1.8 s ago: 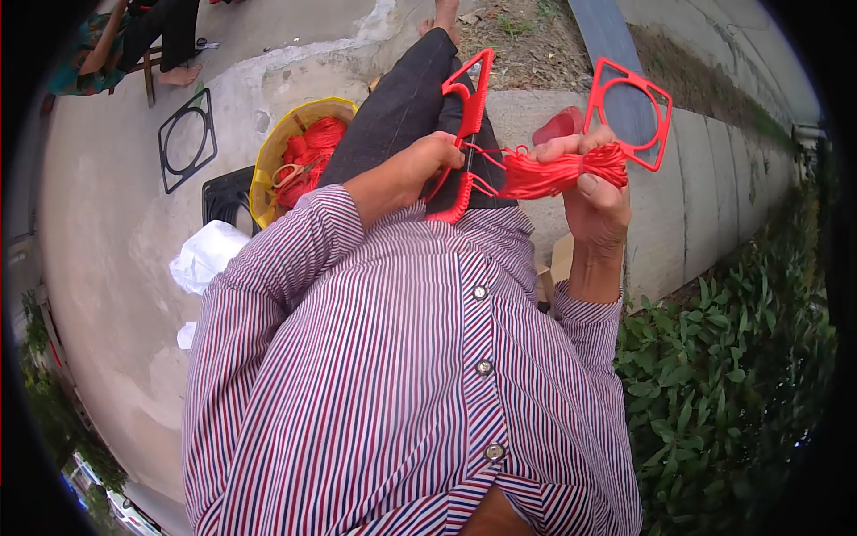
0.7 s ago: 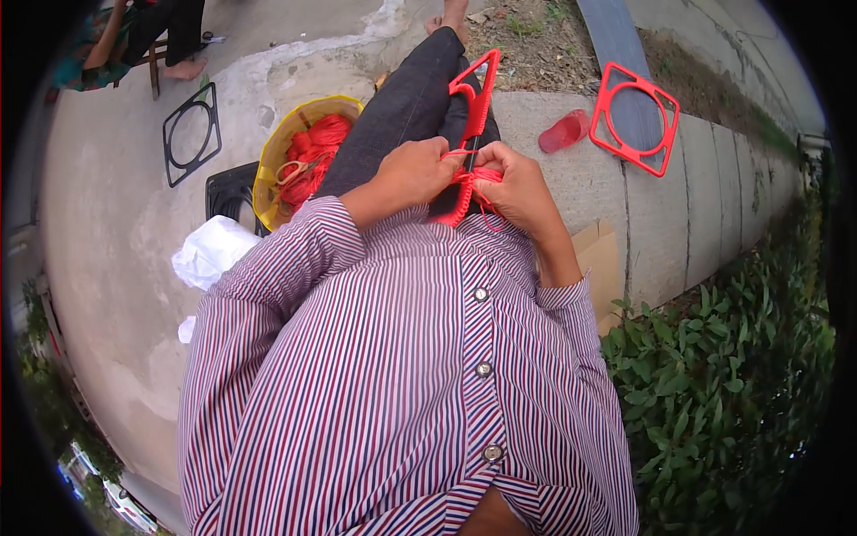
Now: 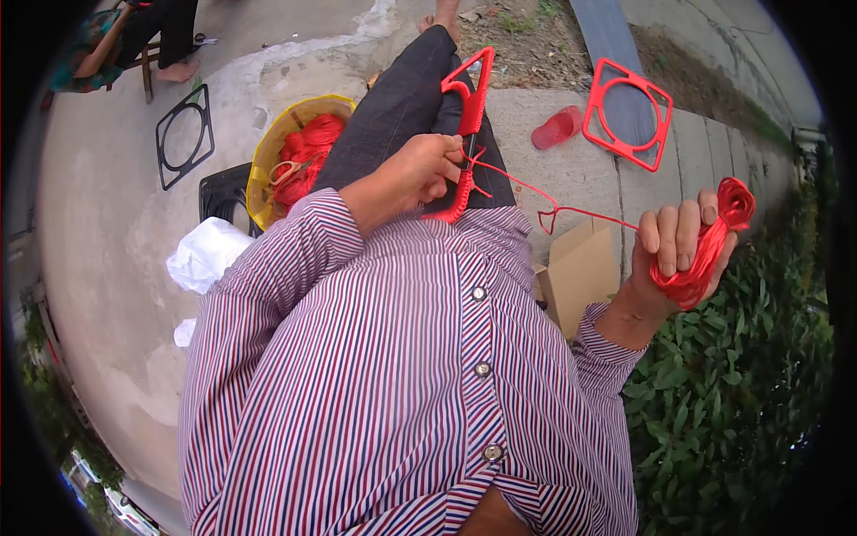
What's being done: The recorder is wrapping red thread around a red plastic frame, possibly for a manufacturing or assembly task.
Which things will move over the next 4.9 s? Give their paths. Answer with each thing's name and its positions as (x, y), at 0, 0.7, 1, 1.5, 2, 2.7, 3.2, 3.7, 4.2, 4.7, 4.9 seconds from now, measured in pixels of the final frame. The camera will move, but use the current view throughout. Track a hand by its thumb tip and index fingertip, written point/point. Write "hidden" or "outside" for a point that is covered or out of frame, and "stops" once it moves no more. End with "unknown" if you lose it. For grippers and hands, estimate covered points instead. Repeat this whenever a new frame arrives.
red thread bundle: (704, 249) (495, 187) (514, 206) (535, 191) (297, 57) (460, 178) (691, 243) (519, 171) (578, 192) (461, 177) (455, 151)
left hand: (457, 135)/(460, 157) (453, 153)/(468, 160) (464, 167)/(471, 171) (547, 179)/(555, 162) (302, 36)/(311, 27) (444, 183)/(450, 161) (453, 157)/(460, 142) (457, 163)/(467, 148) (467, 161)/(470, 133) (445, 151)/(433, 163) (441, 120)/(429, 133)
right hand: (735, 238)/(710, 222) (490, 178)/(485, 168) (503, 194)/(500, 185) (555, 166)/(498, 179) (580, 193)/(544, 179) (465, 190)/(470, 173) (711, 238)/(702, 225) (498, 174)/(501, 161) (577, 199)/(566, 174) (472, 186)/(471, 164) (479, 172)/(491, 138)

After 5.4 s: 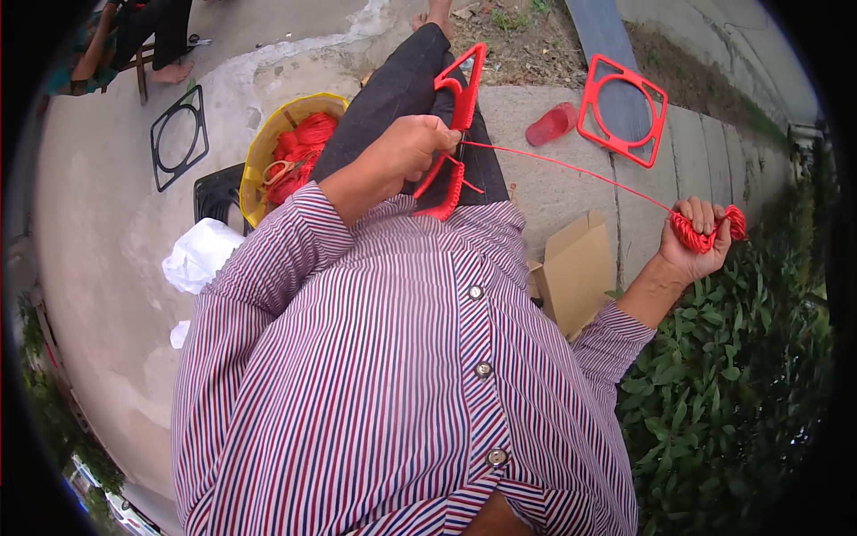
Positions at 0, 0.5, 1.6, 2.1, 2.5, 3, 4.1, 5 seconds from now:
red thread bundle: (706, 228) (538, 169) (424, 97) (530, 163) (634, 205) (523, 201) (612, 149) (535, 179)
left hand: (460, 133)/(450, 143) (446, 139)/(445, 156) (424, 93)/(436, 59) (440, 141)/(444, 121) (454, 159)/(465, 145) (460, 158)/(472, 143) (472, 121)/(462, 131) (461, 150)/(463, 144)
right hand: (724, 219)/(718, 212) (518, 165)/(517, 161) (525, 137)/(501, 123) (550, 172)/(556, 159) (633, 184)/(638, 172) (501, 192)/(504, 170) (618, 159)/(610, 137) (531, 173)/(525, 174)

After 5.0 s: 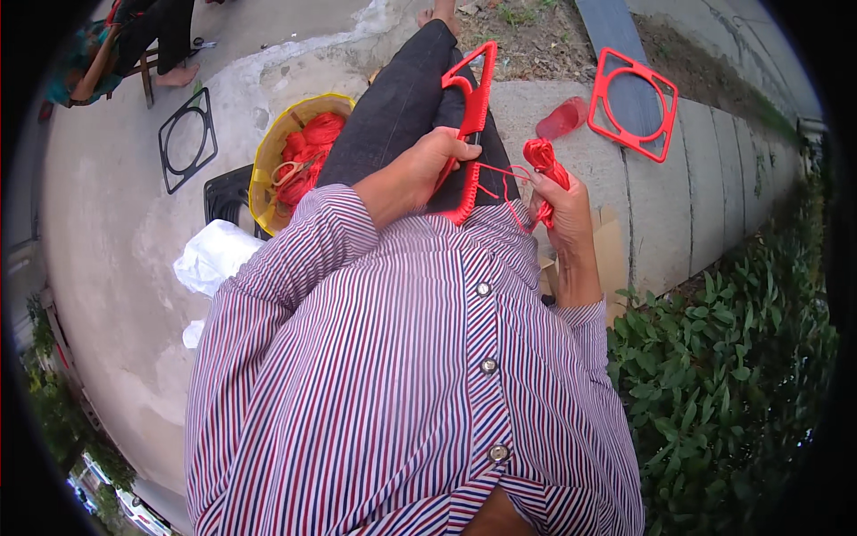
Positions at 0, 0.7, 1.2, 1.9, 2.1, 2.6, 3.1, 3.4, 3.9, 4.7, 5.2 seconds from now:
red thread bundle: (545, 177) (437, 102) (536, 150) (542, 170) (531, 187) (484, 175) (480, 154) (627, 133) (688, 242) (429, 158) (555, 158)
left hand: (470, 149)/(472, 142) (432, 93)/(446, 68) (452, 140)/(454, 123) (468, 153)/(470, 143) (470, 151)/(474, 144) (457, 141)/(447, 142) (489, 145)/(471, 138) (458, 112)/(459, 113) (462, 143)/(462, 139) (423, 151)/(445, 138) (448, 133)/(450, 116)
right hand: (541, 171)/(535, 172) (570, 139)/(538, 127) (555, 155)/(552, 140) (512, 166)/(515, 157) (508, 186)/(511, 167) (493, 175)/(488, 159) (472, 160)/(478, 119) (660, 137)/(635, 122) (716, 232)/(691, 208) (498, 145)/(489, 142) (582, 168)/(580, 156)

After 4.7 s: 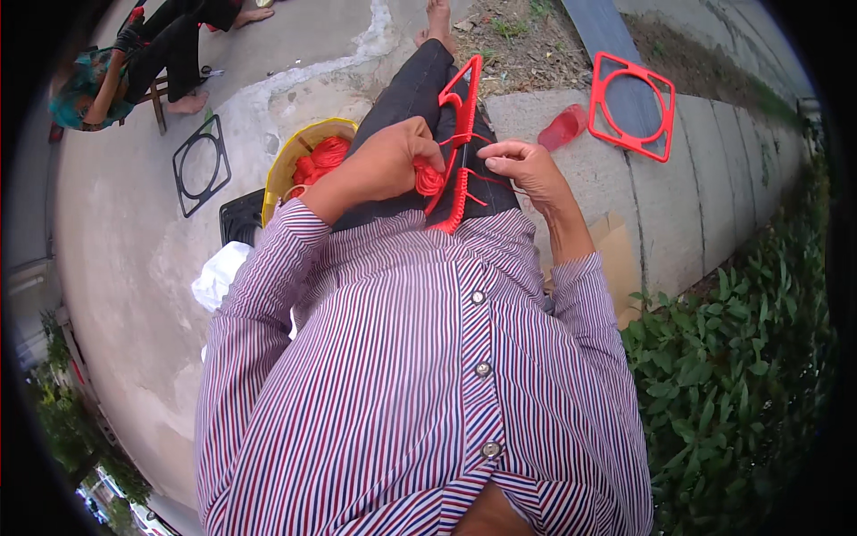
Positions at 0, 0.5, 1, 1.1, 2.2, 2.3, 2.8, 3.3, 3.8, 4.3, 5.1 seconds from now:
red thread bundle: (427, 174) (549, 165) (542, 178) (506, 181) (467, 174) (450, 164) (712, 179) (529, 148) (482, 181) (690, 188) (510, 198)
left hand: (421, 168)/(441, 154) (445, 149)/(447, 133) (463, 167)/(471, 153) (462, 167)/(471, 152) (441, 139)/(430, 149) (438, 127)/(428, 135) (462, 146)/(459, 151) (451, 146)/(465, 145) (455, 151)/(470, 151) (453, 157)/(465, 153) (510, 198)/(520, 165)
right hand: (494, 157)/(485, 155) (576, 172)/(573, 160) (532, 176)/(534, 169) (498, 174)/(501, 166) (469, 174)/(473, 149) (476, 166)/(486, 134) (702, 176)/(686, 170) (527, 153)/(519, 151) (493, 179)/(482, 185) (692, 189)/(681, 196) (530, 193)/(497, 179)

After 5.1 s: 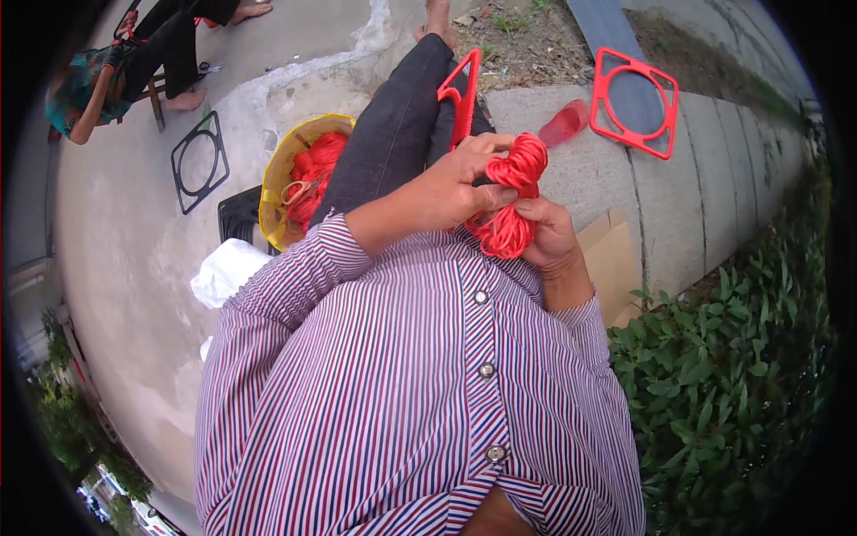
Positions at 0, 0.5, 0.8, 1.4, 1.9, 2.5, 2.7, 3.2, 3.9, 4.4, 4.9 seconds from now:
red thread bundle: (510, 196) (422, 177) (454, 173) (677, 189) (522, 181) (516, 178) (455, 181) (484, 143) (508, 160) (540, 155) (574, 177)
partly wrapped red plastic frame: (462, 121) (462, 121) (462, 121) (447, 141) (455, 142) (441, 124) (441, 124) (441, 124) (457, 138) (463, 136) (465, 134)
left hand: (510, 196)/(520, 162) (412, 164)/(425, 155) (451, 182)/(443, 163) (458, 158)/(462, 154) (461, 162)/(469, 152) (444, 132)/(440, 133) (439, 156)/(438, 170) (475, 118)/(472, 129) (469, 149)/(462, 137) (455, 149)/(459, 143) (460, 152)/(460, 159)
right hand: (531, 191)/(497, 176) (475, 165)/(472, 158) (471, 186)/(472, 174) (689, 182)/(679, 159) (499, 172)/(497, 157) (515, 191)/(510, 163) (463, 186)/(467, 170) (484, 159)/(486, 129) (498, 153)/(493, 149) (536, 143)/(524, 138) (563, 169)/(565, 166)

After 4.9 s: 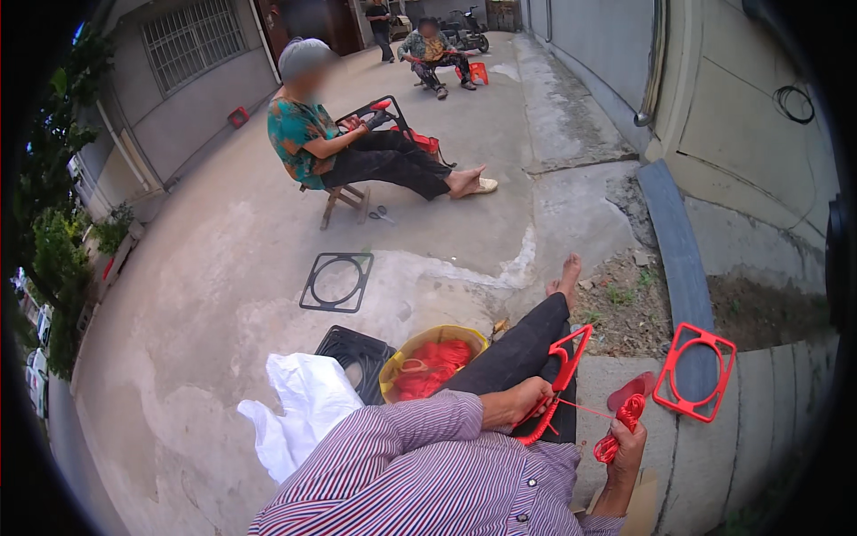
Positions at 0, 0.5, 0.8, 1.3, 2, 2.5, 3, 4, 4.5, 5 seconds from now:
red thread bundle: (620, 427) (632, 450) (615, 443) (604, 440) (599, 428) (583, 408) (525, 418) (649, 417) (581, 427) (771, 429)
left hand: (549, 394)/(546, 400) (557, 366)/(552, 366) (568, 254)/(572, 251) (558, 275)/(565, 282) (571, 339)/(583, 334) (580, 413)/(590, 395) (521, 405)/(532, 403) (550, 411)/(561, 403) (552, 410)/(562, 403) (575, 412)/(582, 402)
right hand: (614, 421)/(616, 419) (632, 439)/(630, 436) (620, 436)/(617, 430) (605, 435)/(601, 427) (617, 425)/(595, 416) (595, 405)/(568, 407) (565, 413)/(565, 407) (654, 417)/(651, 400) (575, 422)/(582, 401) (772, 419)/(776, 402)

